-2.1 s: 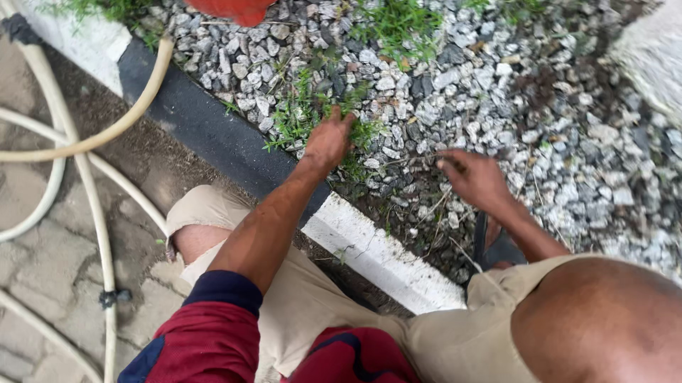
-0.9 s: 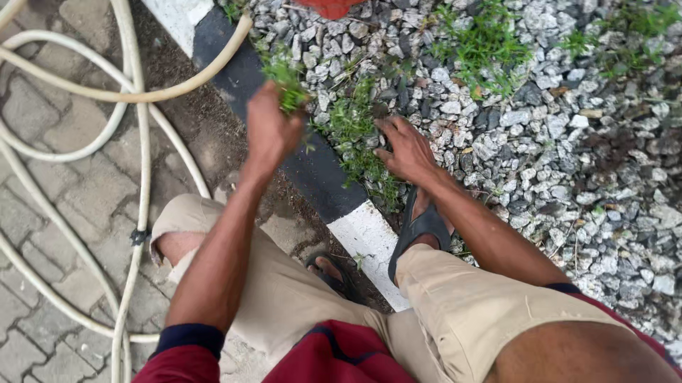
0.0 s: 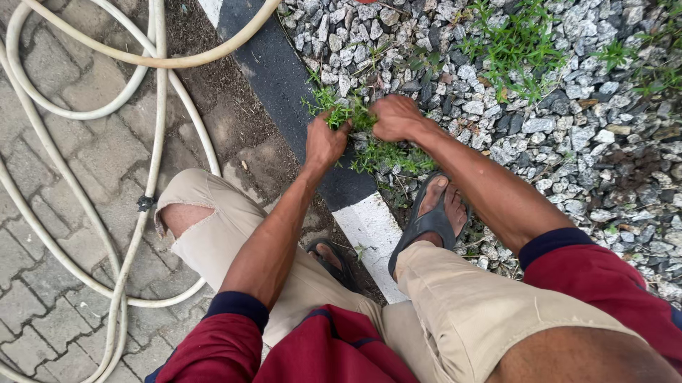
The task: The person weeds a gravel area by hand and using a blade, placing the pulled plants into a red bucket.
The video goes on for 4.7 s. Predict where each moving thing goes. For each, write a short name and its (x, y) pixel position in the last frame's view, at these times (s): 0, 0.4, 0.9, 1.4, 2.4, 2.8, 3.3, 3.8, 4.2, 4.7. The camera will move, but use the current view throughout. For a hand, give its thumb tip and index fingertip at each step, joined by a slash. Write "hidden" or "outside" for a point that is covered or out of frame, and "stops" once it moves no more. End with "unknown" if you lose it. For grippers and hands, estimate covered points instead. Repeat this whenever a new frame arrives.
bunch of leafy green weeds: (332, 109) (350, 109) (412, 108) (317, 52) (416, 123) (320, 74) (422, 179) (383, 114) (349, 90) (357, 95)
left hand: (349, 123)/(332, 108) (363, 138)/(356, 121) (405, 119)/(409, 106) (339, 65)/(329, 56) (397, 140)/(406, 128) (326, 99)/(329, 77) (409, 193)/(427, 172) (367, 131)/(370, 120) (349, 112)/(364, 104) (372, 112)/(367, 95)
right hand: (392, 128)/(382, 125) (417, 107)/(429, 109) (429, 107)/(434, 108) (416, 177)/(404, 149) (482, 130)/(482, 115) (415, 179)/(411, 161) (507, 115)/(503, 116) (500, 149)/(496, 149) (432, 192)/(432, 185) (445, 171)/(442, 166)

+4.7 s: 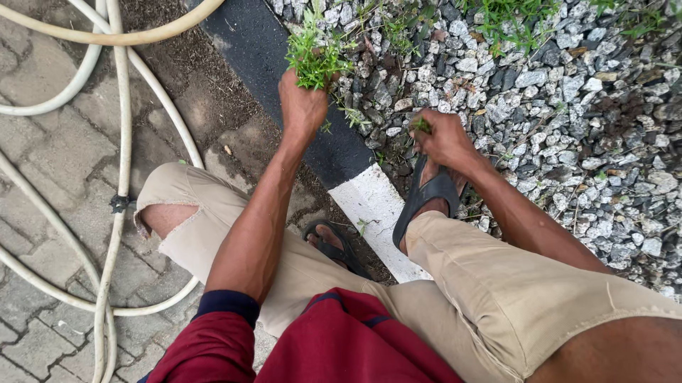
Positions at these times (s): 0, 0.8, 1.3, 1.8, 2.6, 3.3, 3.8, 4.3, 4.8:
bunch of leafy green weeds: (315, 57) (316, 54) (311, 55) (312, 55) (347, 29) outside hidden hidden hidden
bushy green weed clump: (511, 19) (511, 19) (511, 19) (511, 19) (511, 19) (511, 19) (486, 50) (553, 88) (574, 99)
left hand: (333, 73)/(326, 56) (324, 71)/(321, 52) (326, 66)/(318, 47) (327, 68)/(319, 48) (331, 57)/(330, 27) outside unknown
right hand: (416, 132)/(413, 127) (395, 156)/(398, 154) (450, 53)/(449, 50) (398, 158)/(395, 155) (415, 35)/(413, 32) outside (511, 61)/(498, 47) (547, 99)/(551, 95) (563, 101)/(564, 102)

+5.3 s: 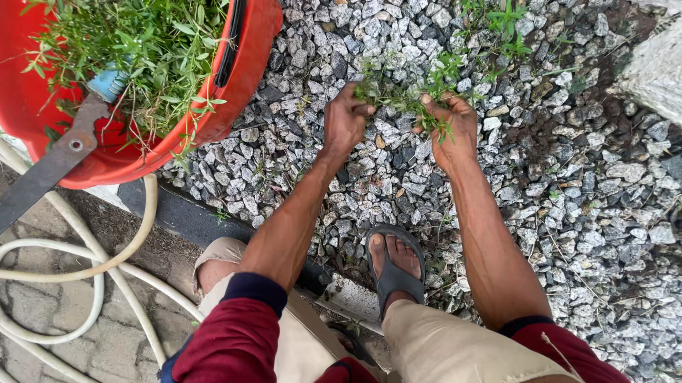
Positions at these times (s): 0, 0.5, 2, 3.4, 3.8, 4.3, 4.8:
bushy green weed clump: (424, 101) (350, 123) hidden hidden hidden hidden hidden
small bunch of green weeds: (501, 29) (501, 29) (501, 29) (551, 83) (536, 66) (511, 88) (526, 123)
left hand: (366, 109)/(372, 86) (338, 146)/(341, 132) (98, 57)/(90, 65) (484, 107)/(485, 79) (499, 102)/(504, 94) (506, 108)/(505, 99) (506, 99)/(502, 94)
right hand: (425, 101)/(431, 97) (353, 137)/(353, 128) (338, 56)/(336, 25) (557, 68)/(555, 59) (548, 53)/(548, 54) (518, 60)/(526, 65) (533, 107)/(530, 119)

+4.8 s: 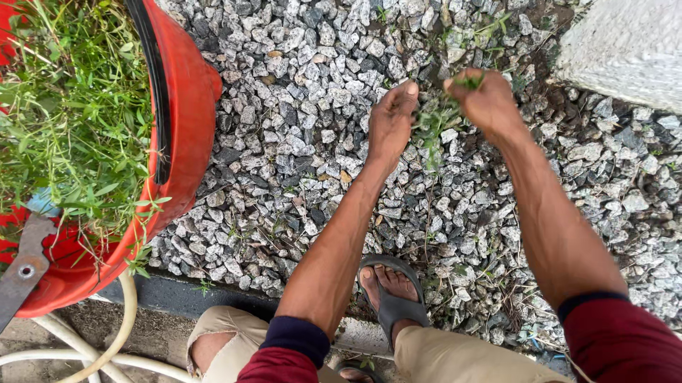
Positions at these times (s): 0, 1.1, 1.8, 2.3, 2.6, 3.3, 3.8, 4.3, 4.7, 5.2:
small bunch of green weeds: (445, 106) (456, 65) (437, 162) (419, 166) (402, 168) (392, 174) (419, 145) (390, 170) (386, 173) (402, 172)
left hand: (417, 91)/(417, 88) (396, 99)/(400, 97) (436, 126)/(434, 105) (410, 123)/(422, 127) (391, 123)/(403, 130) (380, 131)/(390, 138) (397, 122)/(414, 127) (359, 127)/(377, 138) (358, 129)/(372, 139) (369, 118)/(392, 131)
right hand: (445, 90)/(447, 101) (456, 38)/(455, 38) (436, 124)/(424, 125) (492, 44)/(501, 29) (635, 22)/(605, 20) (542, 46)/(540, 50) (417, 162)/(412, 155) (511, 71)/(538, 56) (530, 57)/(535, 61) (386, 138)/(385, 131)

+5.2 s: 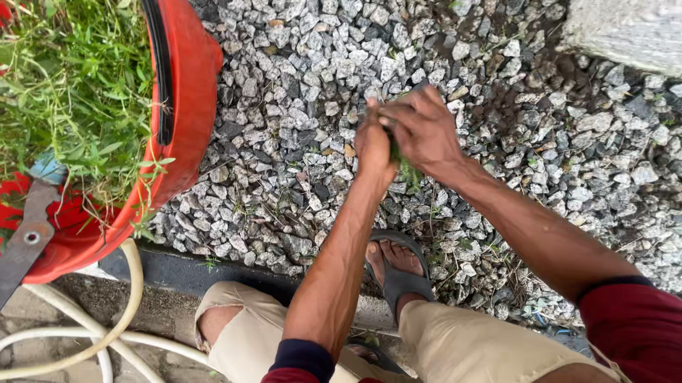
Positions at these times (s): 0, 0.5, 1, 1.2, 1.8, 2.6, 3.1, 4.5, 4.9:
small bunch of green weeds: (402, 157) (366, 158) (361, 167) (368, 170) (345, 216) (138, 235) hidden hidden hidden
tiny green weed sprig: hidden hidden hidden hidden hidden hidden hidden (185, 317) outside
left hand: (367, 105)/(390, 117) (327, 99)/(344, 126) (316, 115)/(336, 137) (324, 119)/(344, 142) (298, 172)/(317, 192) (134, 238)/(170, 233) (80, 274)/(58, 271) (184, 317)/(189, 311) outside
right hand: (384, 123)/(382, 116) outside/(401, 1) (457, 4)/(461, 6) (447, 12)/(447, 13) (397, 104)/(395, 94) (207, 141)/(202, 139) (162, 189)/(160, 182) (296, 349)/(262, 347) (247, 297)/(247, 298)

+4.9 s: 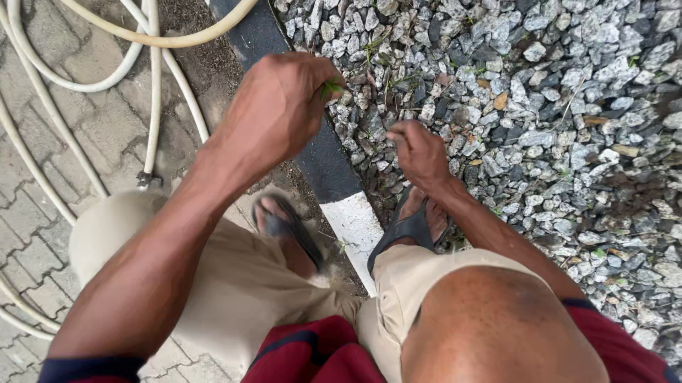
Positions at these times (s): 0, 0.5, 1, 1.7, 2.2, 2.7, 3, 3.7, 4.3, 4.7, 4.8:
left hand: (324, 85)/(334, 85) outside unknown
right hand: (394, 137)/(390, 137) (652, 9)/(607, 17) (580, 320)/(584, 315) (555, 285)/(546, 278) (606, 299)/(589, 290) (574, 244)/(575, 232) (608, 197)/(640, 191) (619, 182)/(612, 185) (620, 188)/(629, 182) (610, 191)/(625, 184) (612, 188)/(622, 184)

